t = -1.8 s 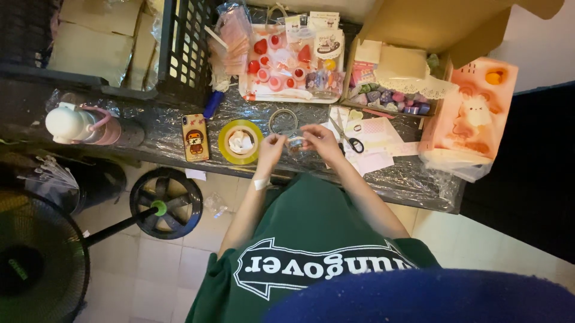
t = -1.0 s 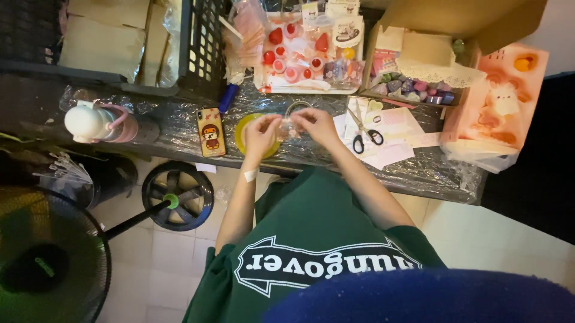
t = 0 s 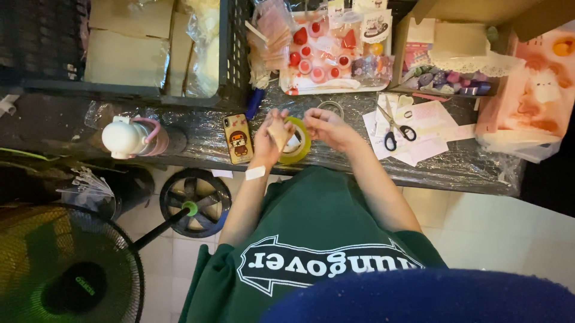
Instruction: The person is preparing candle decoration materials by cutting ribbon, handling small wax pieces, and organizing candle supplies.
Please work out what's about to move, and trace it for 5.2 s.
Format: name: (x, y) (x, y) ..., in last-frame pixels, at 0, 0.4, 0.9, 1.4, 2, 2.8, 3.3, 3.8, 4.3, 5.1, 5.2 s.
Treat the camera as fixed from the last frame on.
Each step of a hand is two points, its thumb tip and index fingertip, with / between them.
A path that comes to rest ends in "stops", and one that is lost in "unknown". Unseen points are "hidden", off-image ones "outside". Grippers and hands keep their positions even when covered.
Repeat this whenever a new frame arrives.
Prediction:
small clear bag with bluish wax piece: (279, 135) (287, 129) (291, 125) (294, 119) (374, 52) (363, 55) stops
pink wax piece: hidden hidden hidden hidden hidden hidden hidden hidden hidden (421, 91) (400, 91)
left hand: (271, 117)/(274, 117) (282, 113)/(283, 116) (288, 110)/(295, 109) (285, 99)/(304, 102) (275, 109)/(285, 107) (280, 120)/(280, 117) (291, 135)/(296, 132) (323, 124)/(325, 121) (340, 127)/(340, 122) (276, 136)/(269, 128) (283, 141)/(272, 132)
right hand: (309, 119)/(308, 120) (297, 119)/(296, 120) (295, 121)/(299, 119) (301, 118)/(299, 118) (370, 59)/(379, 49) (383, 101)/(387, 99) (357, 126)/(358, 123) (416, 131)/(417, 129) (446, 91)/(456, 83) (421, 100)/(429, 83) (397, 99)/(401, 80)

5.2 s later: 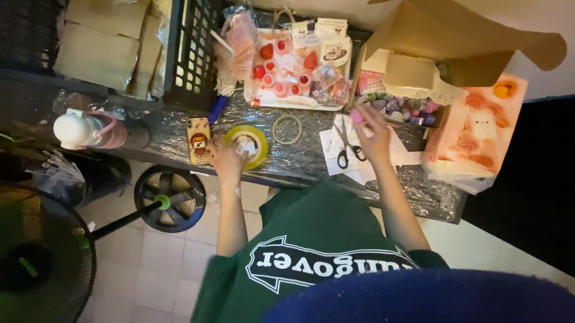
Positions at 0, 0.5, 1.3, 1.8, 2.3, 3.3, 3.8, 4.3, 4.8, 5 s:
pink wax piece: (357, 116) (272, 132) (268, 137) (273, 139) (296, 148) (298, 153) (291, 148) (287, 147) (278, 146) (244, 140)
crumpled white tissue: (245, 146) (244, 132) (266, 125) (281, 138) (303, 142) (307, 140) (303, 137) (301, 141) (295, 146) (275, 132)
left hand: (247, 154)/(237, 143) (241, 139)/(236, 135) (266, 136)/(271, 128) (273, 141)/(274, 132) (299, 156)/(294, 140) (301, 162)/(291, 151) (296, 156)/(286, 150) (286, 148)/(286, 151) (277, 149)/(275, 150) (243, 143)/(243, 141)
right hand: (353, 123)/(358, 106) (270, 140)/(269, 122) (266, 147)/(273, 129) (282, 146)/(285, 144) (310, 142)/(296, 140) (304, 146)/(297, 145) (298, 145)/(293, 147) (293, 155)/(290, 151) (286, 155)/(285, 154) (281, 140)/(279, 132)

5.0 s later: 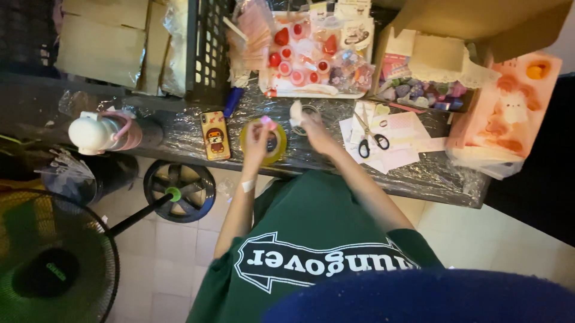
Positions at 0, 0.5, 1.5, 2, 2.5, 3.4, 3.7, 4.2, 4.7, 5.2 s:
pink wax piece: (268, 123) (238, 129) (228, 118) (243, 66) (246, 72) (251, 82) (274, 99) (317, 132) (350, 130) (350, 139)
crumpled white tissue: (296, 114) (262, 135) (260, 143) stops
small clear pink-printed bag: hidden hidden hidden hidden hidden (294, 60) (284, 104) (315, 137) (334, 141) (339, 152)
pack of small pink plastic bags: (251, 38) (251, 38) (251, 38) (229, 20) (233, 24) (248, 44) stops
left hand: (267, 126)/(266, 124) (240, 132)/(233, 128) (231, 122)/(220, 110) (248, 70)/(237, 47) (251, 61)/(242, 49) (247, 83)/(256, 75) (269, 102)/(275, 95) (317, 142)/(316, 124) (331, 139)/(320, 120) (337, 148)/(335, 134)
right hand: (304, 122)/(302, 113) (261, 140)/(262, 135) (256, 36)/(245, 23) (250, 35)/(249, 32) (247, 21)/(248, 19) (293, 67)/(297, 60) (292, 102)/(295, 97) (320, 138)/(319, 123) (354, 137)/(356, 124) (360, 147)/(351, 126)

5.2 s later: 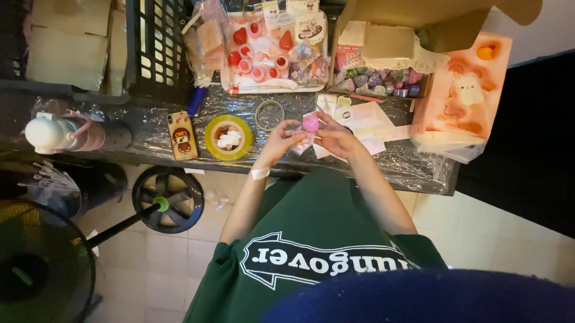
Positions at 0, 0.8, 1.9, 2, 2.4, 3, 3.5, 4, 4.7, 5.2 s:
pink wax piece: (311, 125) (315, 129) (306, 141) (305, 141) (307, 132) (310, 142) (310, 141) (310, 138) (321, 51) (316, 48)
small clear pink-printed bag: (304, 139) (305, 147) (304, 145) (304, 144) (307, 132) (309, 141) (309, 140) (310, 138) (323, 52) (322, 63)
left hand: (301, 136)/(300, 123) (307, 143)/(306, 134) (305, 139)/(301, 133) (305, 137)/(303, 133) (300, 130)/(301, 125) (306, 150)/(303, 150) (306, 148)/(299, 150) (306, 147)/(297, 138) (266, 123)/(260, 115) (212, 123)/(211, 120)
right hand: (320, 131)/(312, 113) (325, 128)/(320, 120) (322, 124)/(310, 130) (314, 132)/(307, 138) (317, 124)/(315, 125) (321, 146)/(323, 144) (316, 144)/(324, 136) (311, 143)/(321, 136) (324, 68)/(322, 54) (268, 91)/(266, 83)

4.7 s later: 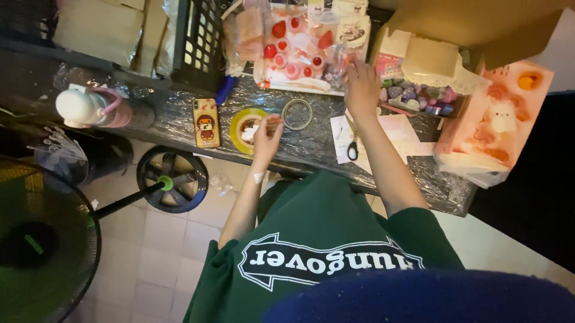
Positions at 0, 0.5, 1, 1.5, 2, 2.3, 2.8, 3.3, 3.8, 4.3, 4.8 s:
crumpled white tissue: (250, 133) (250, 133) (241, 131) (359, 109) (449, 122) (455, 120) (464, 125) (384, 123) (297, 122) (272, 131) (265, 133)
green and purple wax piece: hidden hidden hidden hidden hidden hidden (457, 109) (361, 119) (291, 121) (262, 122) (258, 120)
left hand: (282, 125)/(277, 117) (228, 117)/(228, 113) (229, 117)/(230, 113) (289, 109)/(290, 104) (395, 125)/(395, 119) (407, 128)/(407, 124) (402, 127)/(403, 120) (364, 128)/(367, 109) (294, 132)/(295, 112) (263, 131)/(262, 114) (253, 128)/(251, 122)
right hand: (349, 79)/(350, 65) (289, 94)/(289, 86) (257, 136)/(256, 132) (365, 111)/(369, 98) (435, 117)/(451, 113) (445, 122)/(447, 111) (441, 122)/(448, 112) (379, 121)/(374, 110) (302, 113)/(291, 110) (272, 119)/(263, 122) (262, 127)/(261, 123)

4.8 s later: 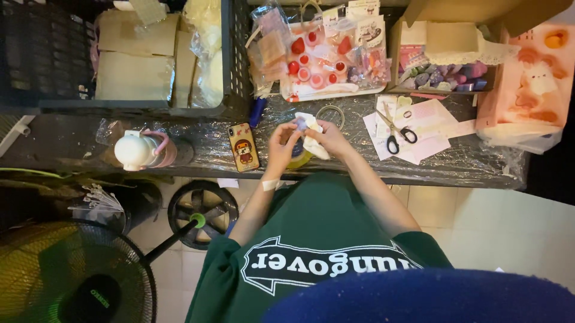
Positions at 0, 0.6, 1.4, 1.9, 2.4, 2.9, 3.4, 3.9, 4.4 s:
crumpled white tissue: (312, 135) (311, 145) (317, 145) (316, 140) (315, 117) (283, 139) (282, 148) (287, 140) (287, 140)
green and purple wax piece: (301, 125) (296, 128) (303, 132) (300, 129) (269, 128) (264, 136) (266, 134) (273, 103) (277, 80)
pack of small pink plastic bags: (270, 47) (270, 47) (270, 47) (270, 47) (270, 47) (270, 47) (270, 47) (270, 47) (262, 35)
left hand: (299, 133)/(295, 128) (303, 133)/(296, 121) (307, 142)/(303, 124) (306, 139)/(296, 123) (271, 134)/(264, 127) (265, 143)/(259, 135) (268, 142)/(262, 133) (270, 104)/(272, 103) (281, 79)/(269, 67)
right hand: (306, 131)/(303, 127) (305, 129)/(301, 136) (308, 128)/(302, 124) (307, 122)/(302, 121) (322, 103)/(319, 91) (290, 145)/(288, 141) (282, 141)/(283, 136) (284, 78)/(277, 66) (279, 52)/(279, 55)

